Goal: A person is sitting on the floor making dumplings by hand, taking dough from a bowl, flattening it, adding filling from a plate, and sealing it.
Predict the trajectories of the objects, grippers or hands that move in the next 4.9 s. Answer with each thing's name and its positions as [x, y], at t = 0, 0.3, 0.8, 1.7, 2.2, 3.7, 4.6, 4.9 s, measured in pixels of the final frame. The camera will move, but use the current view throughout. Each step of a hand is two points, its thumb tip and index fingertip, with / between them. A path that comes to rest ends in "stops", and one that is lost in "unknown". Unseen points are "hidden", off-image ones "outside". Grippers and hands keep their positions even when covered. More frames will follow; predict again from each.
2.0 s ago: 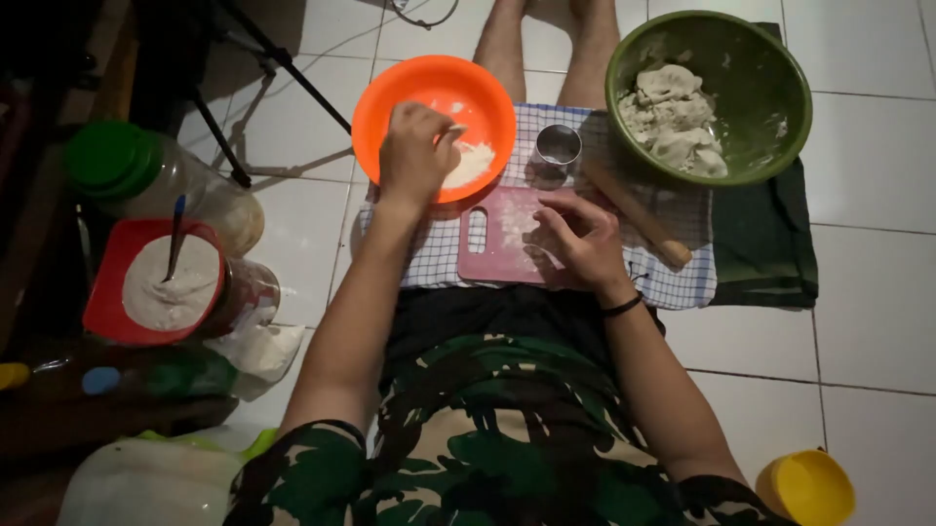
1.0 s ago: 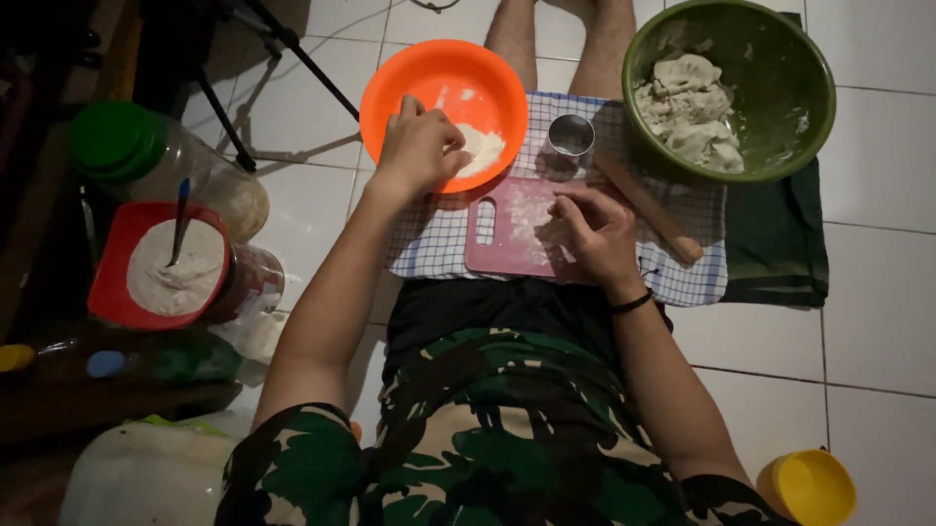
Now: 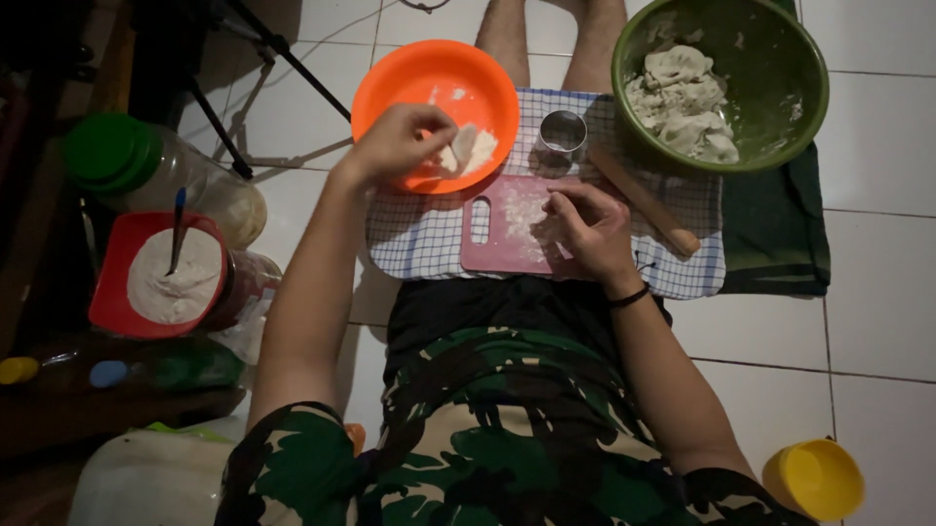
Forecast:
small round dough disc: [462, 145] [444, 143] [524, 170] [534, 206] [536, 201] [533, 210] [533, 225] [530, 211]
left hand: [452, 136]/[455, 135] [426, 137]/[424, 138] [502, 157]/[509, 154] [530, 201]/[529, 190] [527, 203]/[531, 201] [514, 201]/[515, 201] [524, 207]/[524, 207] [533, 223]/[529, 204]
right hand: [549, 198]/[544, 191] [548, 198]/[542, 192] [547, 200]/[543, 172] [545, 224]/[542, 210] [538, 224]/[543, 198] [554, 220]/[547, 209] [543, 216]/[542, 208] [541, 217]/[538, 207]

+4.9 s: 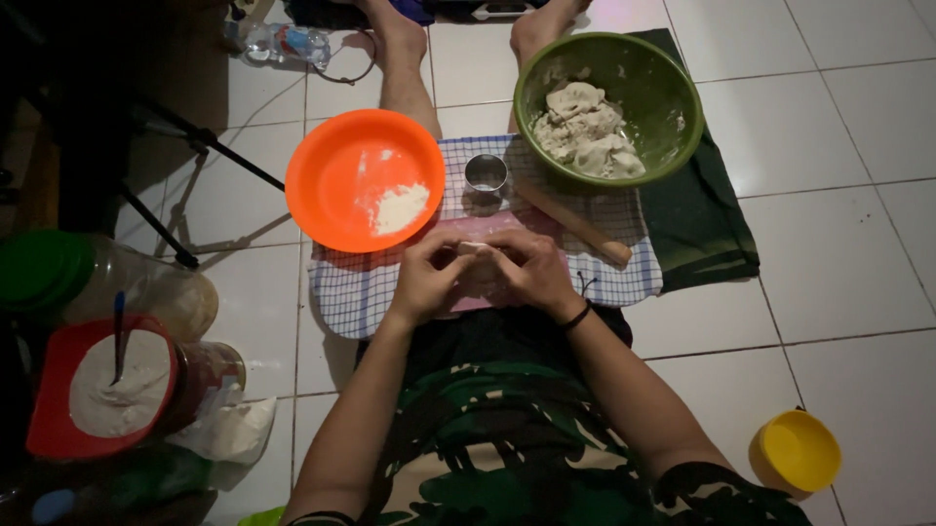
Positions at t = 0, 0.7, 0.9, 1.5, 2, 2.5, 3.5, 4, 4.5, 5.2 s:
left hand: [480, 260]/[473, 243] [479, 267]/[474, 244] [477, 260]/[475, 250] [474, 257]/[474, 250] [481, 256]/[480, 244] [468, 254]/[471, 238] [473, 246]/[470, 242] [476, 251]/[468, 244] [455, 238]/[457, 237] [467, 245]/[462, 241]
right hand: [485, 254]/[481, 245] [490, 259]/[487, 249] [490, 258]/[489, 250] [501, 264]/[489, 247] [505, 264]/[486, 249] [487, 265]/[483, 248] [489, 247]/[486, 248] [490, 247]/[487, 231] [483, 263]/[485, 232] [480, 263]/[483, 229]

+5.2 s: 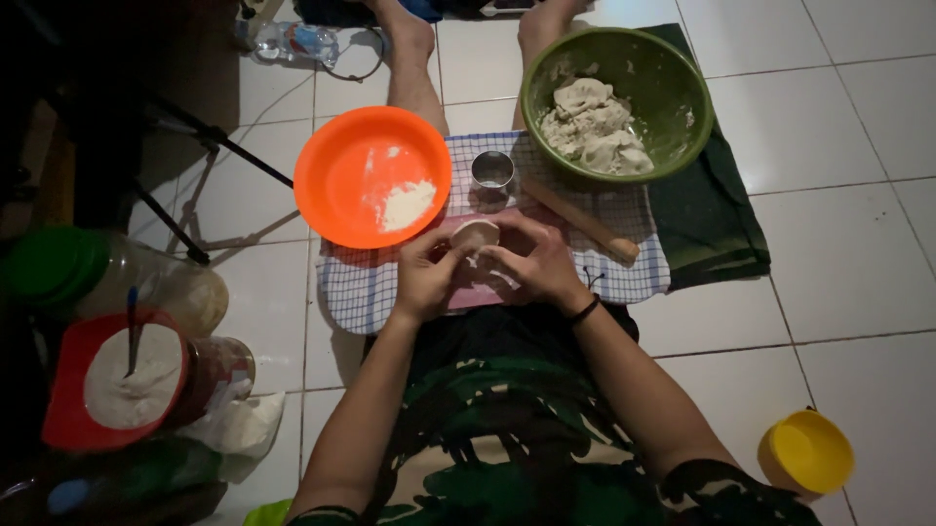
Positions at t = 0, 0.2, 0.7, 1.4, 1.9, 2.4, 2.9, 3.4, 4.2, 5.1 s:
left hand: [469, 239]/[464, 235] [483, 247]/[477, 234] [476, 242]/[470, 230] [490, 254]/[479, 230] [495, 256]/[485, 229] [477, 238]/[477, 234] [480, 240]/[479, 232] [480, 247]/[474, 245] [484, 251]/[473, 228] [470, 251]/[475, 240]
right hand: [482, 257]/[485, 223] [487, 251]/[492, 219] [490, 247]/[495, 216] [489, 243]/[490, 213] [489, 237]/[490, 214] [486, 244]/[485, 222] [482, 251]/[482, 220] [490, 256]/[486, 240] [496, 256]/[482, 224] [492, 245]/[491, 239]

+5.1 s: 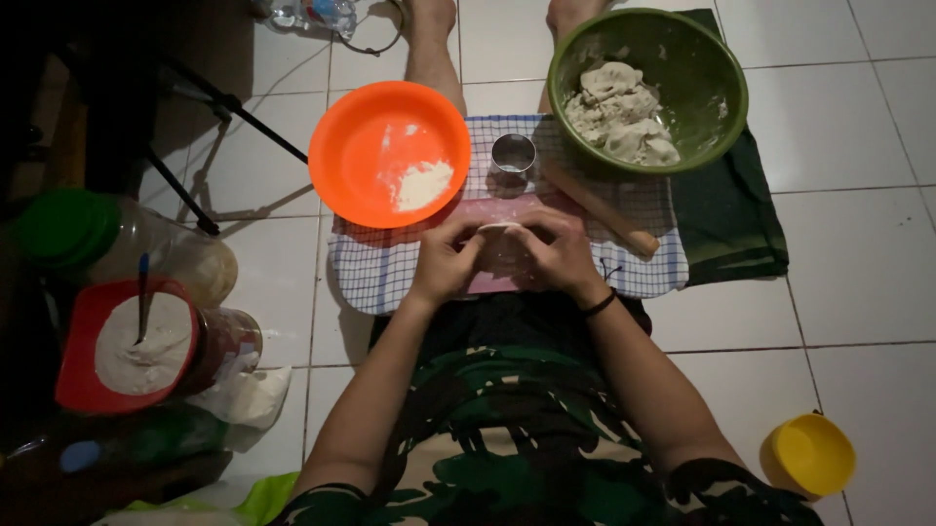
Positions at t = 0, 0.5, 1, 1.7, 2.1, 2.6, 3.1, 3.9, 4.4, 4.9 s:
small round dough disc: [499, 231] [504, 228] [512, 225] [514, 187] [511, 232] hidden hidden [446, 220] stops
left hand: [486, 237]/[491, 225] [500, 216]/[493, 198] [508, 258]/[511, 249] [470, 212]/[471, 197] [500, 254]/[493, 245] [503, 238]/[507, 212] [503, 245]/[500, 249] [426, 213]/[426, 200] [427, 203]/[429, 198] [427, 211]/[427, 205]
right hand: [509, 232]/[508, 226] [522, 214]/[519, 201] [521, 237]/[522, 224] [528, 192]/[524, 186] [499, 192]/[492, 190] [438, 185]/[451, 163] [412, 170]/[416, 166] [472, 184]/[467, 172] [516, 209]/[506, 209] [512, 206]/[509, 204]

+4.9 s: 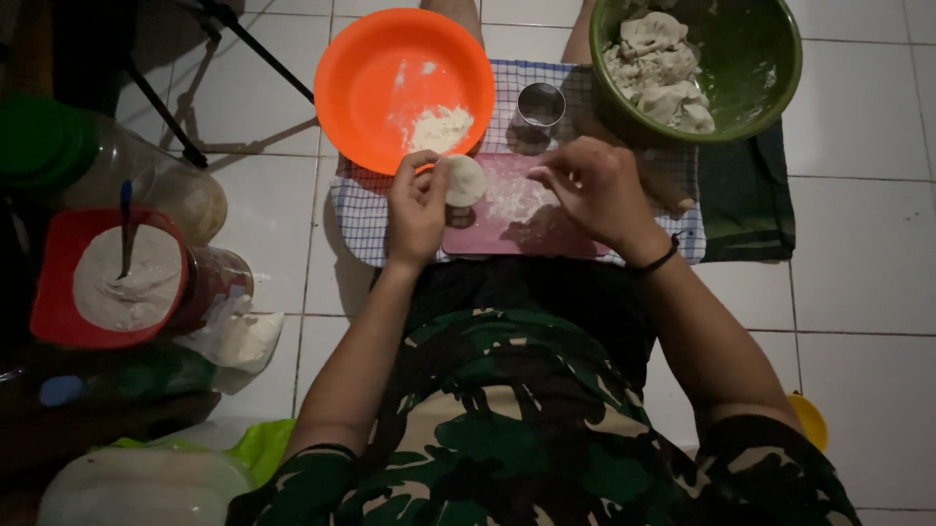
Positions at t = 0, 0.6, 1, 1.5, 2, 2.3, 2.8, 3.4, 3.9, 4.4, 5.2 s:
small round dough disc: [461, 181] [459, 190] [457, 187] [456, 186] [458, 188] [456, 187] [461, 194] [464, 195] [492, 196] [529, 204] [529, 192]
left hand: [443, 169]/[443, 161] [444, 178]/[445, 166] [443, 176]/[442, 165] [440, 169]/[439, 162] [443, 171]/[442, 164] [440, 170]/[440, 161] [451, 181]/[453, 170] [453, 182]/[456, 171] [489, 178]/[488, 174] [513, 183]/[520, 185] [487, 170]/[492, 158]
right hand: [539, 172]/[536, 169] [466, 127]/[477, 119] [479, 127]/[483, 123] [542, 183]/[524, 171] [525, 220]/[517, 196] [537, 226]/[528, 206] [479, 124]/[468, 111] [475, 115]/[485, 112] [552, 172]/[556, 171] [550, 180]/[553, 182] [546, 209]/[544, 208]

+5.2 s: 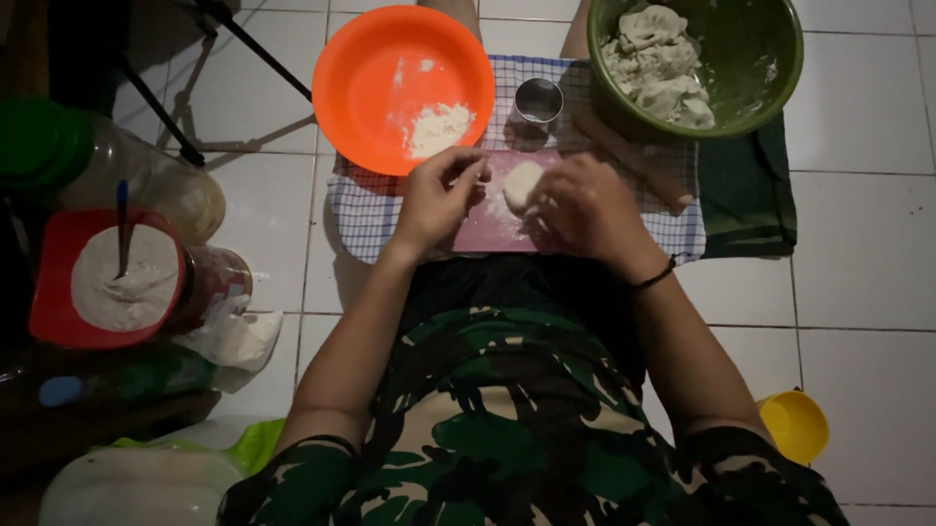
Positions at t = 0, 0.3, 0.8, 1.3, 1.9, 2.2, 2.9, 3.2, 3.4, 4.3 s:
small round dough disc: [524, 187] [524, 190] [526, 174] [524, 203] stops
wooden rolling pin: [633, 161] [633, 161] [633, 161] [633, 161] [625, 157] [553, 186] [530, 194] [531, 185] [530, 178] [530, 196]
left hand: [481, 165]/[486, 154] [509, 204]/[512, 196] [503, 182]/[506, 167] [514, 211]/[516, 198] [533, 228]/[539, 193] [506, 205]/[503, 174] [522, 205]/[514, 188] [519, 185]/[514, 178] [514, 173]/[507, 170] [505, 211]/[508, 196]
right hand: [541, 204]/[539, 203] [529, 197]/[542, 171] [542, 174]/[532, 165] [544, 230]/[536, 210] [636, 195]/[654, 189] [595, 216]/[592, 193] [552, 208]/[552, 201] [553, 190]/[553, 188] [558, 175]/[558, 179] [553, 202]/[553, 188]

